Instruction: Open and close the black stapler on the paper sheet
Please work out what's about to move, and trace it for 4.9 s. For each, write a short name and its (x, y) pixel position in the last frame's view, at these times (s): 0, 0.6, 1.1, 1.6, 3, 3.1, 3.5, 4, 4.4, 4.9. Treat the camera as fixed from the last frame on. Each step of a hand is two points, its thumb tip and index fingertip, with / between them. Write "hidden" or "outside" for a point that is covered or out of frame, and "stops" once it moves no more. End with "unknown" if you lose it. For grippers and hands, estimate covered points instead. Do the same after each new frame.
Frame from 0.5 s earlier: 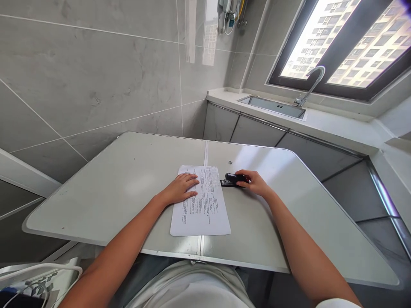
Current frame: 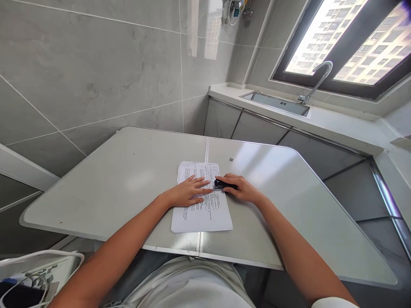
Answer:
black stapler with orange button: (225, 184) (220, 183) (218, 184) (230, 180) (234, 193) stops
printed paper sheet: (202, 199) (202, 199) (202, 199) (202, 199) (238, 204) (235, 199) stops
left hand: (203, 200)/(214, 191) (203, 201)/(214, 193) (203, 201)/(214, 193) (201, 200)/(213, 193) (171, 155)/(168, 162) (166, 151)/(163, 159) (162, 148)/(165, 158) (163, 149)/(169, 156) (167, 152)/(171, 160) (166, 152)/(170, 155)
right hand: (225, 188)/(216, 177) (224, 185)/(213, 176) (223, 185)/(211, 179) (234, 185)/(224, 176) (248, 174)/(244, 177) (250, 165)/(250, 172) (244, 170)/(249, 175) (249, 167)/(253, 173) (244, 171)/(252, 176) (244, 170)/(251, 175)

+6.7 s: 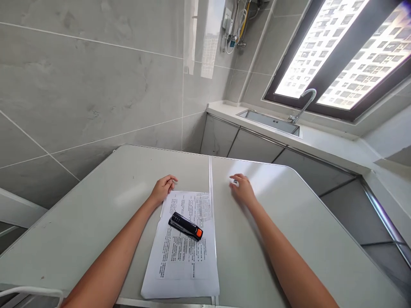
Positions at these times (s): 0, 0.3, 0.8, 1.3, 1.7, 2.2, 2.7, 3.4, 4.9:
black stapler with orange button: (186, 227) (186, 227) (186, 227) (186, 227) (186, 227) (186, 227) (186, 227) (218, 196) (219, 191)
printed paper sheet: (184, 241) (184, 241) (184, 241) (184, 241) (184, 241) (190, 232) (209, 218) (210, 222) (210, 222)
small strip of staples: (233, 181) (224, 179) (188, 173) stops
left hand: (174, 181)/(178, 182) (174, 181)/(178, 183) (174, 181)/(178, 183) (180, 188)/(184, 190) (184, 191)/(185, 193) (181, 186)/(184, 184) (194, 201)/(196, 199) (197, 210)/(199, 193) (189, 184)/(195, 182)
right hand: (233, 183)/(228, 178) (227, 180)/(221, 178) (190, 173)/(189, 171) (238, 193)/(238, 196) (230, 193)/(229, 195) (213, 202)/(212, 199) (225, 195)/(221, 198) (220, 200)/(216, 192) (221, 198)/(217, 192)

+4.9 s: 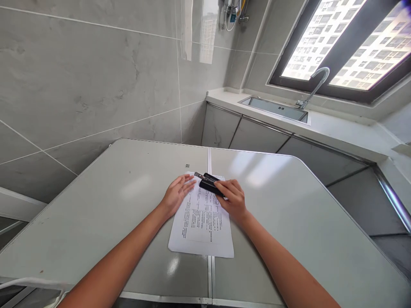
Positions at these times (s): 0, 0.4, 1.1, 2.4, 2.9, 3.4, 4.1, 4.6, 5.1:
black stapler with orange button: (212, 185) (207, 186) (208, 189) (208, 189) (208, 189) (208, 189) (218, 187) (220, 189) (221, 193)
small strip of staples: (187, 166) (187, 166) (187, 166) (187, 166) (187, 167) (183, 177) (190, 182) hidden hidden
small strip of staples: hidden (183, 187) hidden (218, 163) (235, 172) stops
left hand: (185, 177)/(191, 175) (186, 181)/(189, 177) (198, 198)/(197, 187) (200, 199)/(203, 194) (187, 181)/(187, 180) (185, 179)/(185, 175) (191, 184)/(192, 176) (196, 190)/(200, 188) (198, 196)/(202, 196)
right hand: (218, 191)/(213, 185) (215, 192)/(208, 189) (201, 200)/(190, 198) (218, 164)/(213, 163) (192, 170)/(187, 171) (185, 178)/(182, 179) (221, 183)/(220, 179) (214, 193)/(212, 184) (212, 197)/(211, 188)

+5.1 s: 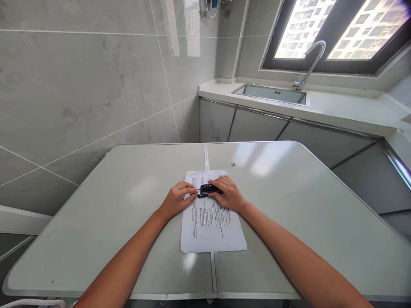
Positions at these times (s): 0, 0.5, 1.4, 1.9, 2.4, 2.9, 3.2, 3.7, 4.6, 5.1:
black stapler with orange button: (211, 190) (211, 190) (216, 186) (242, 194) (234, 191) (222, 190) (222, 190) (223, 192) (195, 199) (236, 205)
printed paper sheet: (211, 212) (211, 212) (211, 212) (211, 212) (211, 212) (211, 212) (211, 212) (211, 212) (205, 211) (247, 217)
left hand: (195, 194)/(198, 193) (195, 196)/(200, 195) (196, 196)/(196, 192) (200, 208)/(205, 196) (210, 219)/(219, 203) (210, 220)/(218, 204) (210, 219)/(217, 204) (210, 219)/(217, 204) (138, 169)/(140, 180) (133, 171)/(134, 182)
right hand: (210, 193)/(208, 184) (210, 193)/(208, 185) (217, 189)/(216, 181) (243, 198)/(238, 190) (235, 195)/(228, 183) (230, 193)/(220, 185) (228, 193)/(219, 186) (226, 193)/(217, 189) (201, 203)/(197, 199) (242, 210)/(237, 203)

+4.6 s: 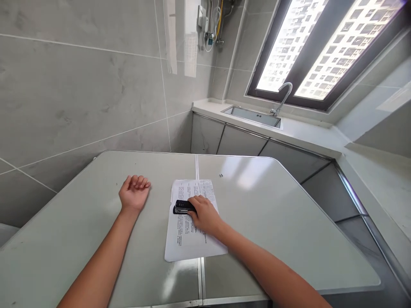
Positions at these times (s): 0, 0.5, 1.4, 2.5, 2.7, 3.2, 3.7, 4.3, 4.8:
black stapler with orange button: (185, 207) (223, 213) (151, 227) stops
printed paper sheet: (195, 220) (232, 225) (233, 225) (189, 246) (167, 242) (159, 238) stops
small strip of staples: (221, 175) (221, 175) (221, 175) (221, 175) (221, 175) (221, 175) (208, 175) (159, 177) (158, 176)
right hand: (191, 211)/(188, 207) (228, 217)/(225, 211) (247, 184)/(251, 190) (172, 219)/(165, 209) (155, 215)/(150, 205) (182, 185)/(178, 182) (209, 177)/(205, 172) (160, 177)/(159, 177) (215, 188)/(216, 191)

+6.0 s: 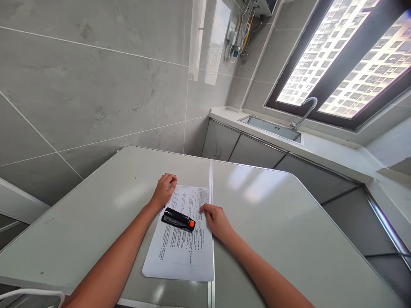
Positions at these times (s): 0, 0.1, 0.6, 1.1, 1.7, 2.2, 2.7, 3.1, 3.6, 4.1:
black stapler with orange button: (179, 220) (179, 220) (179, 220) (179, 220) (218, 199) (218, 198) (217, 199) (224, 194) (214, 202) (221, 199)
printed paper sheet: (183, 232) (189, 232) (212, 229) (218, 229) stops
left hand: (176, 182)/(177, 183) (178, 184)/(180, 186) (194, 202)/(198, 203) (195, 208)/(202, 210) (194, 208)/(202, 201) (204, 205)/(205, 198) (204, 205)/(205, 199) (201, 198)/(198, 184) (192, 192)/(199, 188) (190, 183)/(193, 187)
right hand: (208, 211)/(201, 215) (213, 211)/(206, 215) (231, 211)/(224, 215) (238, 207)/(233, 209) (222, 205)/(220, 198) (226, 199)/(227, 197) (221, 202)/(223, 192) (226, 199)/(224, 194) (217, 211)/(208, 210) (219, 203)/(220, 197)

